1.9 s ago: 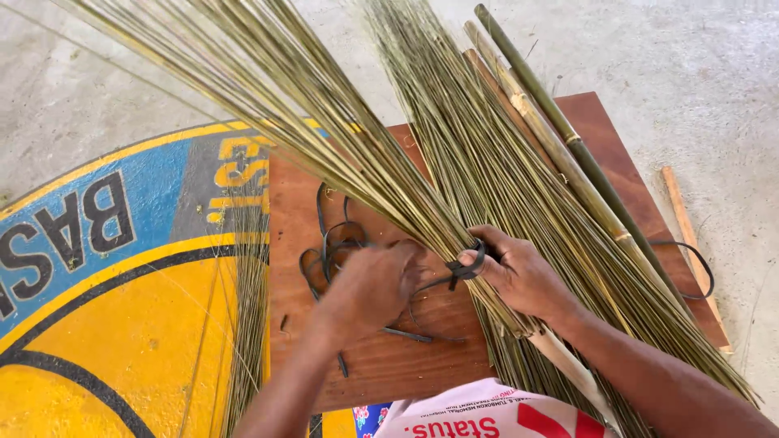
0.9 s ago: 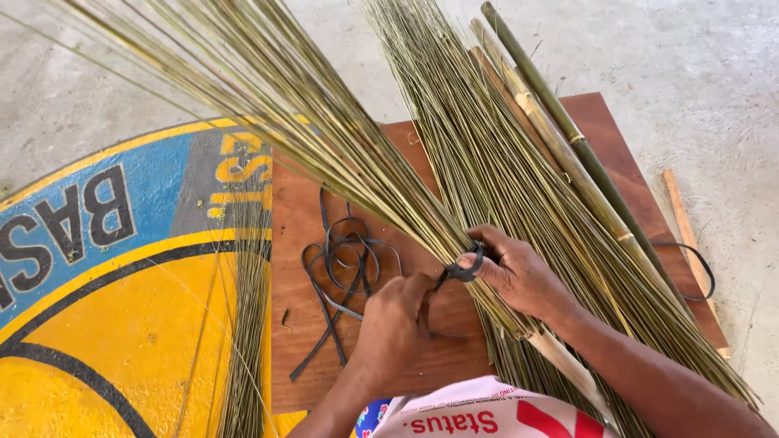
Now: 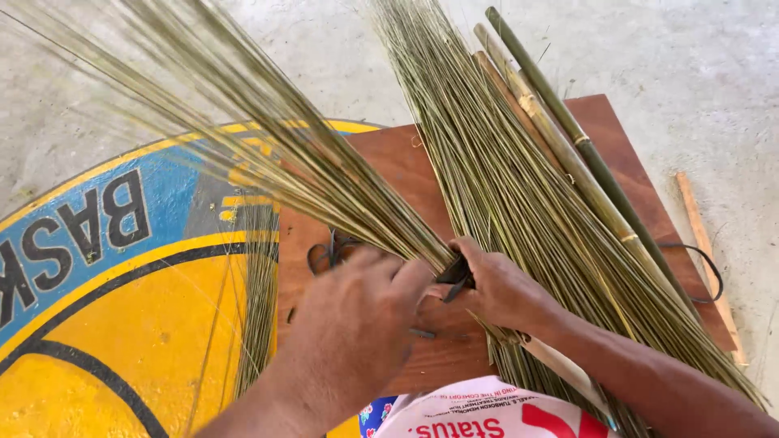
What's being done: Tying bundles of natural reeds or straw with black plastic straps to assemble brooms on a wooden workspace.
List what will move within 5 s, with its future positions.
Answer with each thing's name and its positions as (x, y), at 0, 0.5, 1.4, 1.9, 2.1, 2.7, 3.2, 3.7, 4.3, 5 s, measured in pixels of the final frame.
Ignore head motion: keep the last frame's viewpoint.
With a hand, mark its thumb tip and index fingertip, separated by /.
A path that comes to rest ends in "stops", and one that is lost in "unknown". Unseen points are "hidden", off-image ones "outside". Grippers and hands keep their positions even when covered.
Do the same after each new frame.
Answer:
reed broom with pale wooden handle: (416, 238) (435, 230) (443, 228) (442, 226) (430, 228) (407, 202) (401, 211) (437, 233) stops
black binding strap: (453, 275) (469, 261) (471, 264) (470, 264) (468, 256) (478, 263) (480, 274) stops
left hand: (409, 298)/(417, 277) (453, 293)/(450, 273) (369, 303)/(376, 296) (436, 414)/(448, 379) (516, 331)/(533, 303) (483, 225)/(481, 229) (494, 229)/(503, 209) (458, 278)/(467, 280) (467, 269)/(479, 250) (442, 295)/(443, 286)
right hand: (435, 292)/(453, 246) (453, 286)/(462, 223) (464, 289)/(464, 250) (458, 267)/(472, 254) (446, 266)/(462, 245) (450, 281)/(479, 229) (454, 285)/(477, 232) (466, 278)/(478, 251) (474, 280)/(478, 252) (466, 280)/(472, 248)

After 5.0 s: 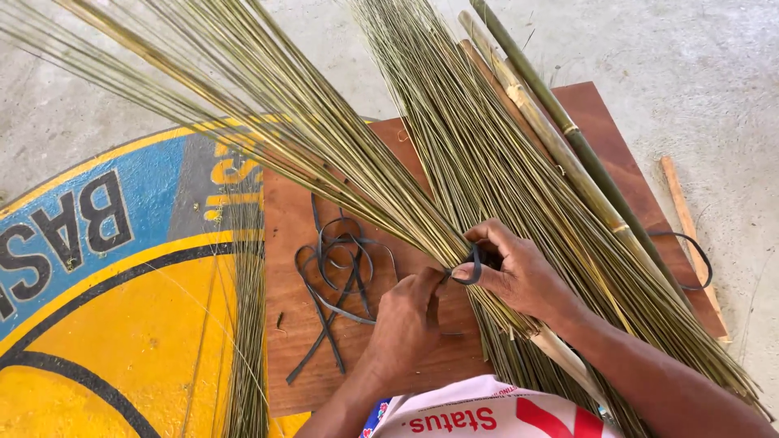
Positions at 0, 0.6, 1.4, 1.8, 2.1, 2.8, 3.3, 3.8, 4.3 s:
reed broom with pale wooden handle: (436, 234) (433, 231) (412, 223) (412, 212) (425, 226) (427, 223) (427, 231) (413, 222) (415, 216)
black binding strap: (470, 268) (462, 266) (473, 266) (479, 265) (465, 257) (465, 253) (462, 259) hidden hidden
left hand: (437, 292)/(437, 282) (398, 303)/(402, 301) (474, 288)/(468, 288) (451, 272)/(450, 264) (452, 291)/(443, 263) (445, 271)/(445, 258) (427, 287)/(440, 260) (449, 272)/(456, 252) (442, 275)/(454, 241)
right hand: (460, 277)/(467, 245) (463, 263)/(462, 237) (460, 278)/(461, 240) (455, 272)/(460, 241) (452, 270)/(463, 244) (450, 264)/(466, 248) (445, 273)/(461, 254) (450, 279)/(454, 252) (452, 276)/(461, 251)

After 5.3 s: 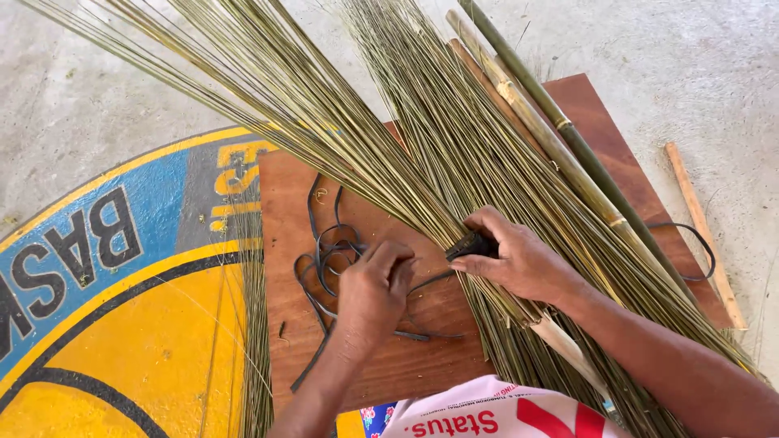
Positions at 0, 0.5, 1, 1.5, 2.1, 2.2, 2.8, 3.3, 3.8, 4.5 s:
reed broom with pale wooden handle: (436, 219) (443, 226) (449, 226) (412, 222) (420, 224) (420, 221) (422, 222) (426, 220) (438, 218) (418, 215)
black binding strap: (469, 248) (476, 256) (481, 257) (447, 250) (455, 251) (455, 249) (456, 252) (457, 251) (469, 248) (449, 246)
left hand: (416, 268)/(419, 257) (444, 250)/(457, 232) (461, 263)/(455, 227) (426, 252)/(411, 208) (436, 250)/(416, 206) (438, 251)/(419, 208) (433, 244)/(426, 205) (437, 249)/(424, 201) (443, 248)/(461, 210) (451, 225)/(439, 199)
right hand: (455, 265)/(467, 231) (466, 288)/(467, 218) (465, 281)/(470, 207) (441, 291)/(436, 208) (452, 284)/(452, 233) (452, 282)/(455, 231) (460, 284)/(455, 235) (460, 282)/(447, 243) (468, 275)/(455, 232) (480, 279)/(474, 223)

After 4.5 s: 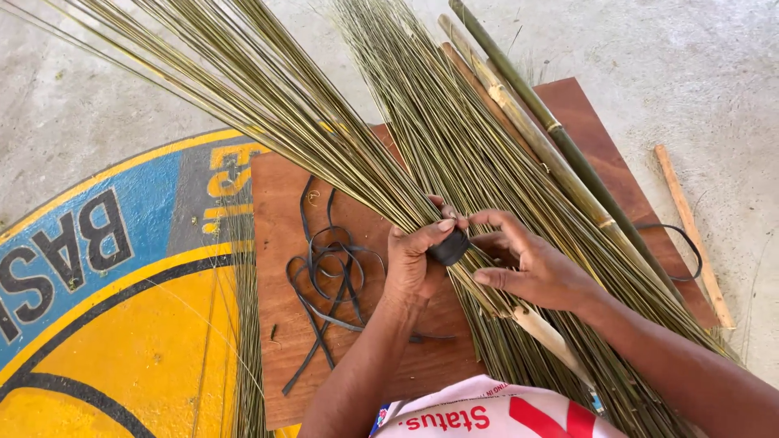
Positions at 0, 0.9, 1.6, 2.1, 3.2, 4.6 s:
reed broom with pale wooden handle: (419, 215) (358, 155) (357, 165) (364, 165) (359, 180) (375, 178)
black binding strap: (449, 247) (389, 188) (389, 194) (396, 194) (388, 209) (403, 198)
left hand: (451, 225)/(439, 200) (360, 147)/(378, 144) (385, 167)/(384, 158) (393, 170)/(386, 153) (382, 203)/(382, 159) (416, 187)/(400, 177)
right hand: (480, 279)/(474, 224) (469, 278)/(442, 208) (445, 276)/(424, 218) (453, 283)/(431, 203) (460, 290)/(422, 213) (455, 289)/(437, 210)

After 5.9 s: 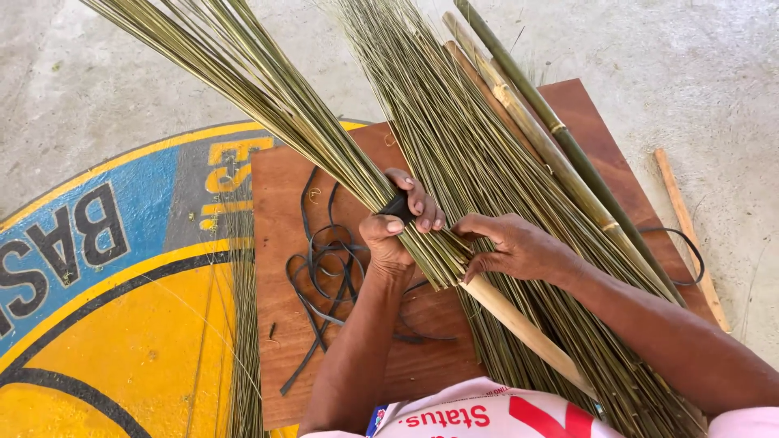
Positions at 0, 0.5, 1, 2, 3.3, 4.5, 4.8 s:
reed broom with pale wooden handle: (369, 181) (378, 183) (384, 180) (385, 173) (399, 154) (412, 166) (410, 164)
black binding strap: (397, 207) (404, 204) (413, 207) (415, 200) (429, 183) (442, 197) (440, 196)
left hand: (397, 222)/(404, 185) (407, 206)/(409, 177) (417, 184)/(414, 173) (412, 193)/(417, 165) (416, 154)/(406, 155) (448, 182)/(421, 157) (439, 167)/(417, 155)
right hand: (464, 278)/(455, 236) (464, 295)/(452, 218) (476, 293)/(454, 214) (472, 288)/(450, 205) (480, 279)/(464, 202) (481, 290)/(471, 198) (509, 300)/(502, 269)

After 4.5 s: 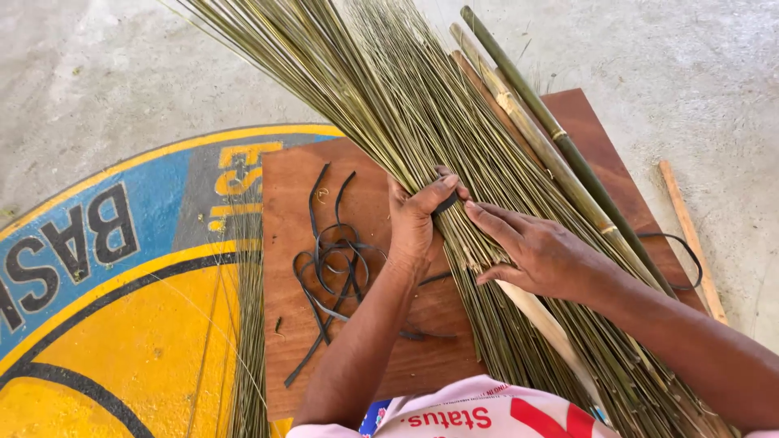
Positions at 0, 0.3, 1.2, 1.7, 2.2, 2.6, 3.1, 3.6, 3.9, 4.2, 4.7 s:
reed broom with pale wooden handle: (416, 168) (413, 167) outside outside outside outside (755, 95) (680, 158) (659, 176) (653, 185) hidden
black binding strap: (444, 198) (443, 198) (334, 19) (376, 7) (459, 5) (660, 15) (774, 126) (697, 187) (673, 201) (667, 210) hidden
left hand: (450, 184)/(425, 160) (443, 170)/(421, 158) outside outside outside outside/(624, 31) (615, 296)/(620, 243) (594, 302)/(599, 260) (589, 305)/(597, 261) stops
right hand: (481, 291)/(473, 201) (509, 303)/(502, 273) (564, 322)/(551, 321) (580, 327)/(554, 313) (657, 368)/(627, 357) outside outside (749, 319)/(773, 313) (727, 320)/(744, 313) (728, 321)/(745, 308) (689, 215)/(686, 203)

